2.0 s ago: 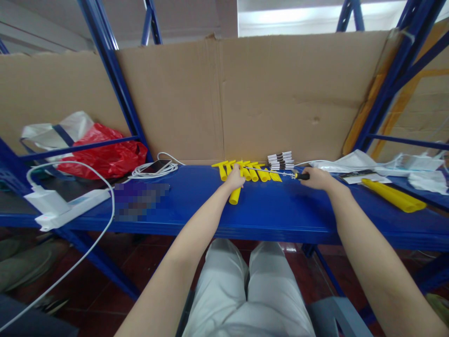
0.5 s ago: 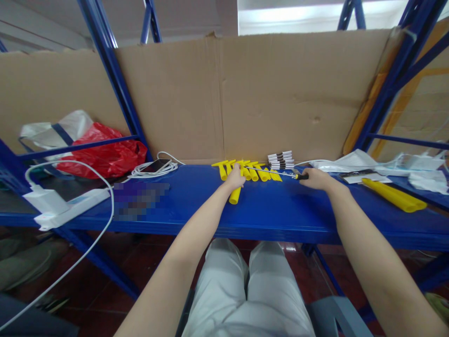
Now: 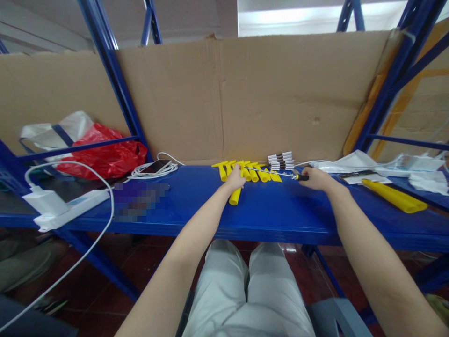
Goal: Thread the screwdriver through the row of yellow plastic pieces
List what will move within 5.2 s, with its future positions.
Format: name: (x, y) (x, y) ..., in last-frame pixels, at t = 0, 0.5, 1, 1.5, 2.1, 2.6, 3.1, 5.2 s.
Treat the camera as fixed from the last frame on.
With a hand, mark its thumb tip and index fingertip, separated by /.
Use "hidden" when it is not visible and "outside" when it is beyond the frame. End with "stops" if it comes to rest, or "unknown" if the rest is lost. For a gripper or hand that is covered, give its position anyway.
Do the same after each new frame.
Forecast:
screwdriver with black and yellow handle: (296, 177) (297, 178) (296, 181) (296, 186) stops
yellow plastic scraper: (237, 188) (237, 188) (238, 185) (237, 183) (235, 178) (233, 174) (232, 174) (244, 172)
left hand: (242, 180)/(243, 167) (242, 180)/(242, 167) (241, 176)/(241, 163) (240, 171)/(237, 160) (236, 166)/(229, 156) (231, 165)/(224, 154) (230, 162)/(221, 151) (244, 176)/(263, 167)
right hand: (299, 182)/(298, 178) (300, 183)/(301, 181) (301, 185)/(302, 181) (297, 190)/(298, 186) (259, 187)/(260, 185) (242, 184)/(238, 183) (240, 178)/(236, 176) (287, 179)/(281, 179)

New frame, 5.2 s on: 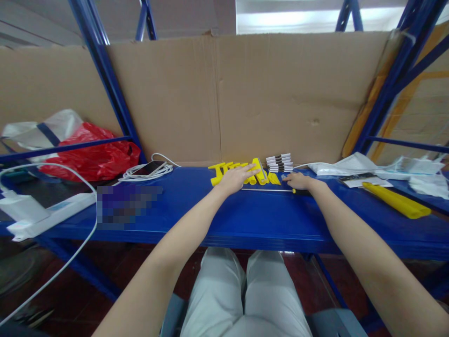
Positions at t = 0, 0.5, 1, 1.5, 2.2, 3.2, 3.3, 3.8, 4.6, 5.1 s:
yellow plastic scraper: (242, 174) (245, 180) (246, 180) (245, 180) (245, 181) (246, 182) (245, 182) (245, 182) (252, 180) (262, 170)
small flat yellow plastic plate: (274, 179) (274, 179) (274, 179) (274, 179) (274, 179) (272, 169) (274, 174) (275, 178) stops
left hand: (242, 179)/(261, 170) (246, 184)/(266, 178) (246, 184)/(266, 175) (245, 183)/(263, 174) (246, 183)/(265, 175) (246, 183)/(262, 167) (246, 183)/(262, 167) (245, 183)/(263, 166) (249, 183)/(261, 165) (251, 179)/(262, 167)
right hand: (286, 182)/(280, 181) (269, 178)/(269, 183) (275, 172)/(277, 175) (304, 175)/(302, 180) (300, 179)/(299, 180) (274, 171)/(276, 161) (275, 172)/(279, 164) (278, 177)/(277, 175) (262, 176)/(257, 169) (283, 158)/(281, 157)

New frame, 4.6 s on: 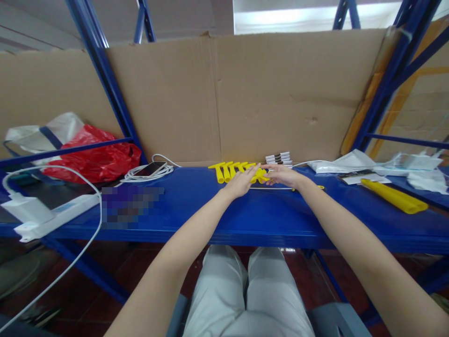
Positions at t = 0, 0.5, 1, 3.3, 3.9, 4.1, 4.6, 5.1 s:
yellow plastic scraper: (251, 179) (261, 168) (211, 168) (211, 171) stops
yellow plastic scraper: hidden hidden hidden (373, 173) (265, 146) (255, 158) (260, 173) (259, 177)
black and white packaging card: hidden hidden hidden hidden (256, 140) (250, 159) (254, 159) (252, 156)
left hand: (249, 182)/(261, 164) (250, 178)/(261, 165) (215, 171)/(219, 168) (219, 180)/(222, 168) (246, 162)/(240, 146) (245, 161)/(247, 158) (244, 164)/(245, 164) (247, 161)/(254, 161)
right hand: (261, 174)/(257, 168) (282, 156)/(280, 155) (279, 162)/(279, 161) (357, 174)/(364, 169) (261, 149)/(263, 148) (252, 163)/(257, 162) (253, 169)/(259, 158) (244, 169)/(258, 155)

